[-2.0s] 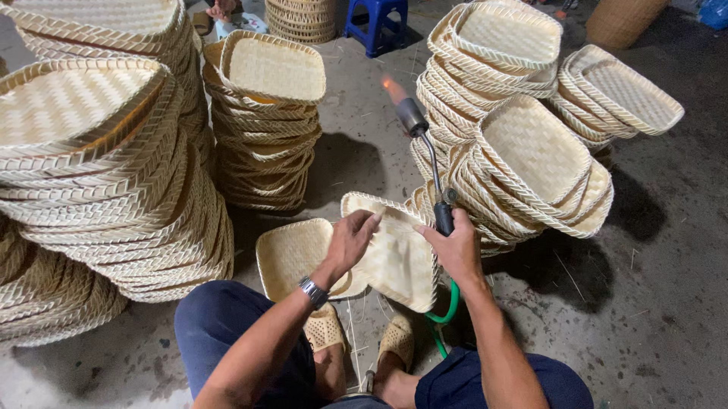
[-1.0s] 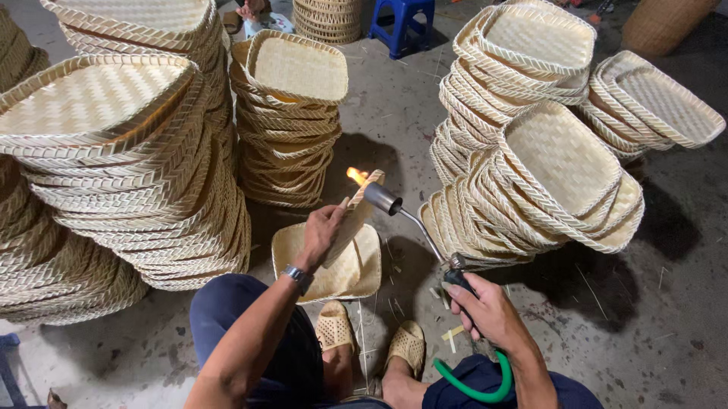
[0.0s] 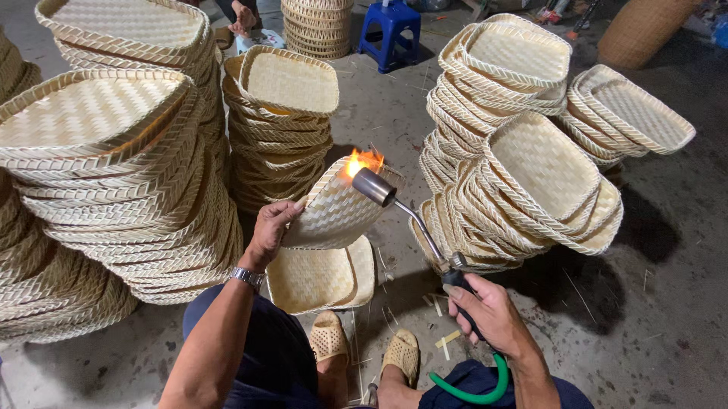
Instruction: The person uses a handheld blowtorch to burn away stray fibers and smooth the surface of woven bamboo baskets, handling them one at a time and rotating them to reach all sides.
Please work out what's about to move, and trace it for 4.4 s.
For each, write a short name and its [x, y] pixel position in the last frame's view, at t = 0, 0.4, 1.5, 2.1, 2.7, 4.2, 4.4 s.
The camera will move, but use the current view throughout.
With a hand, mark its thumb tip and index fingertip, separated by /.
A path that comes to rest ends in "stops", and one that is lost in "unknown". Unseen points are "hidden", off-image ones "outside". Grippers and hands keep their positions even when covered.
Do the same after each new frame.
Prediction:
blowtorch with green hose: [431, 241] [465, 245] [453, 279] [467, 237] [439, 233] [421, 267] [429, 248]
square woven bamboo basket: [339, 207] [337, 197] [317, 171] [332, 200] [336, 209] [327, 180] [333, 181]
left hand: [298, 207]/[302, 215] [278, 200]/[282, 216] [251, 192]/[272, 182] [276, 199]/[280, 210] [303, 205]/[306, 219] [277, 196]/[286, 183] [282, 198]/[292, 188]
right hand: [455, 289]/[454, 302] [479, 295]/[470, 299] [475, 327]/[473, 339] [494, 279]/[488, 288] [463, 275]/[460, 285] [447, 304]/[442, 310] [450, 293]/[452, 307]

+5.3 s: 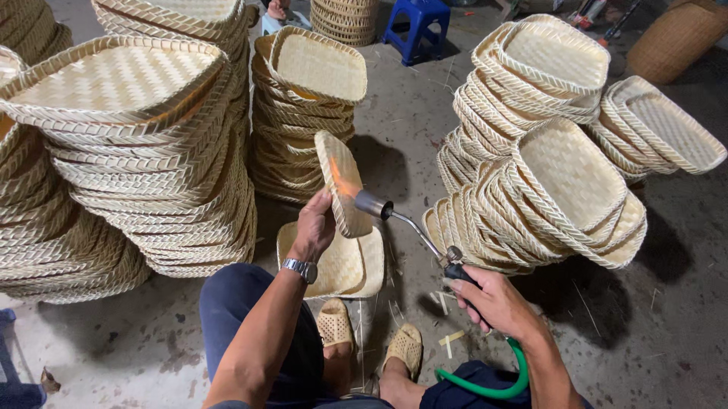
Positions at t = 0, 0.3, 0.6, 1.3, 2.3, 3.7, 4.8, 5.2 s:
blowtorch with green hose: [428, 242] [433, 259] [449, 262] [447, 237] [437, 237] [493, 243] [466, 249] [476, 248]
square woven bamboo basket: [342, 184] [327, 182] [331, 187] [361, 199] [349, 239] [319, 57] stops
square woven bamboo basket: [328, 262] [328, 262] [328, 262] [328, 262] [328, 262] [328, 262] [336, 254] [345, 254]
left hand: [328, 194]/[337, 184] [310, 188]/[318, 176] [299, 185]/[309, 174] [333, 198]/[345, 191] [312, 200]/[354, 208] [305, 100]/[309, 92] [316, 277]/[302, 270] [323, 266]/[306, 268]
right hand: [454, 285]/[457, 299] [460, 301]/[459, 313] [473, 302]/[473, 314] [475, 273]/[472, 283] [460, 270]/[460, 283] [492, 277]/[494, 273] [471, 289]/[472, 288] [469, 284]/[470, 283]

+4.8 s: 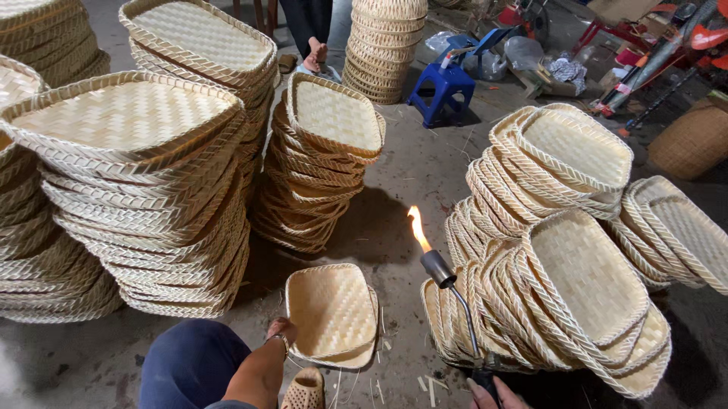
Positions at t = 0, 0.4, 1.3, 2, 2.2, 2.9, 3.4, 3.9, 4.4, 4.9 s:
blowtorch with green hose: [471, 329] [483, 332] [438, 361] [466, 343] [467, 342] [483, 334] [495, 328] [455, 316] [452, 340] [470, 320]
square woven bamboo basket: [330, 310] [339, 311] [357, 258] [362, 250] [364, 251] [377, 276] [382, 282] [390, 290] [388, 260] [384, 275]
left hand: [305, 329]/[293, 318] [315, 318]/[297, 316] [337, 300]/[337, 290] [334, 288]/[335, 283] [329, 283]/[332, 276] [327, 268]/[329, 258] [330, 261]/[330, 249] [340, 267]/[339, 255] [335, 253]/[338, 241] [335, 247]/[338, 235]
right hand: [472, 379]/[473, 378] [470, 374]/[471, 372] outside [467, 395]/outside [470, 394]/[473, 408] [483, 384]/[482, 398] [497, 372]/[496, 386] [469, 371]/[469, 387] [458, 392]/[461, 400] [479, 382]/[477, 390]

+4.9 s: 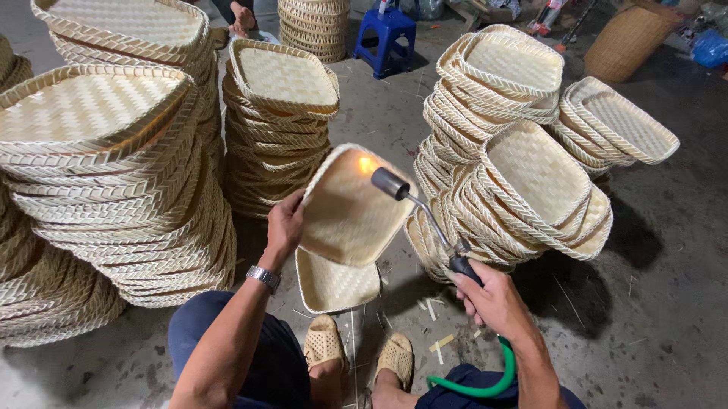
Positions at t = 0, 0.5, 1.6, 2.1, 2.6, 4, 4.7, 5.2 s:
blowtorch with green hose: [437, 227] [432, 178] [464, 201] [388, 232] [411, 263] [452, 242] [414, 224] [452, 260]
square woven bamboo basket: [355, 206] [370, 246] [346, 200] [350, 199] [315, 165] [334, 184] [363, 201] [348, 178]
left hand: [307, 201]/[307, 191] [354, 213]/[362, 196] [314, 248]/[322, 245] [314, 235]/[319, 230] [286, 212]/[291, 208] [273, 194]/[276, 186] [306, 206]/[312, 203] [292, 191]/[297, 186]
right hand: [453, 273]/[454, 282] [425, 238]/[449, 230] [460, 244]/[455, 255] [400, 280]/[401, 283] [427, 303]/[432, 308] [464, 284]/[467, 291] [429, 268]/[431, 272] [462, 300]/[463, 308]

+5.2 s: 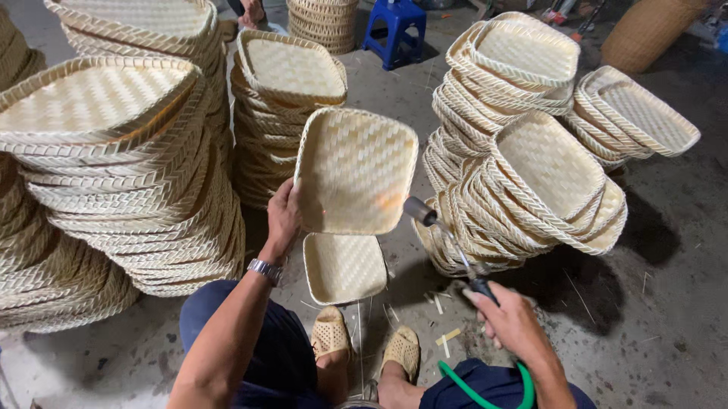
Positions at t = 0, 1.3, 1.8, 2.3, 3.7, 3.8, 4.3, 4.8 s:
blowtorch with green hose: [461, 254] [455, 194] [437, 206] [463, 251] [464, 244] [464, 241] [476, 235] [456, 222]
square woven bamboo basket: [356, 172] [388, 252] [392, 259] [368, 228] [337, 220] [336, 214] [335, 193] [346, 196]
left hand: [300, 184]/[305, 179] [358, 209]/[369, 188] [422, 243]/[414, 233] [360, 229]/[362, 220] [288, 207]/[290, 215] [279, 204]/[281, 215] [253, 196]/[272, 186] [267, 196]/[287, 187]
right hand: [470, 295]/[471, 303] [434, 243]/[447, 243] [420, 255]/[430, 251] [476, 299]/[474, 302] [480, 285]/[482, 296] [483, 287]/[481, 293] [494, 283]/[493, 292] [477, 275]/[474, 282]

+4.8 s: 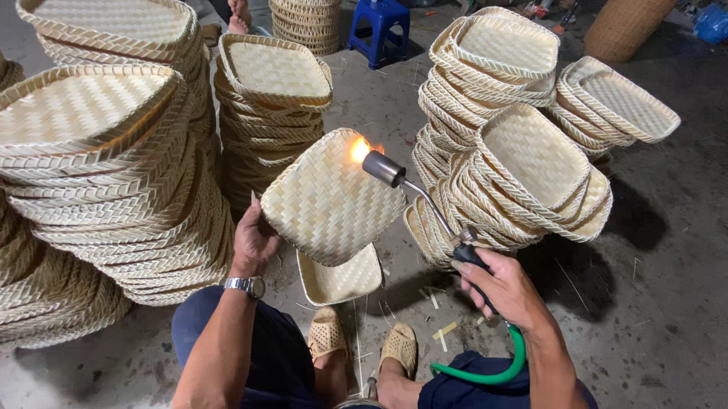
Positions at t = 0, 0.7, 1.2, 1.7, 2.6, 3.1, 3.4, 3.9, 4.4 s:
blowtorch with green hose: [441, 217] [419, 237] [469, 191] [462, 189] [429, 242] [425, 241] [450, 239] [466, 234] [470, 249]
square woven bamboo basket: [333, 197] [338, 189] [367, 215] [385, 244] [302, 199] [307, 204] [314, 217] [317, 213] [310, 192]
left hand: [253, 199]/[273, 190] [262, 203]/[281, 192] [284, 235]/[308, 222] [294, 223]/[318, 219] [309, 214]/[302, 204] [292, 215]/[288, 201] [276, 206]/[279, 191] [246, 193]/[256, 182] [235, 192]/[248, 181]
right hand: [464, 269]/[462, 276] [441, 286]/[439, 292] [445, 240]/[448, 240] [445, 249]/[453, 250] [451, 291]/[453, 285] [460, 288]/[459, 289] [485, 283]/[483, 291] [498, 283]/[503, 299] [503, 295]/[516, 315]

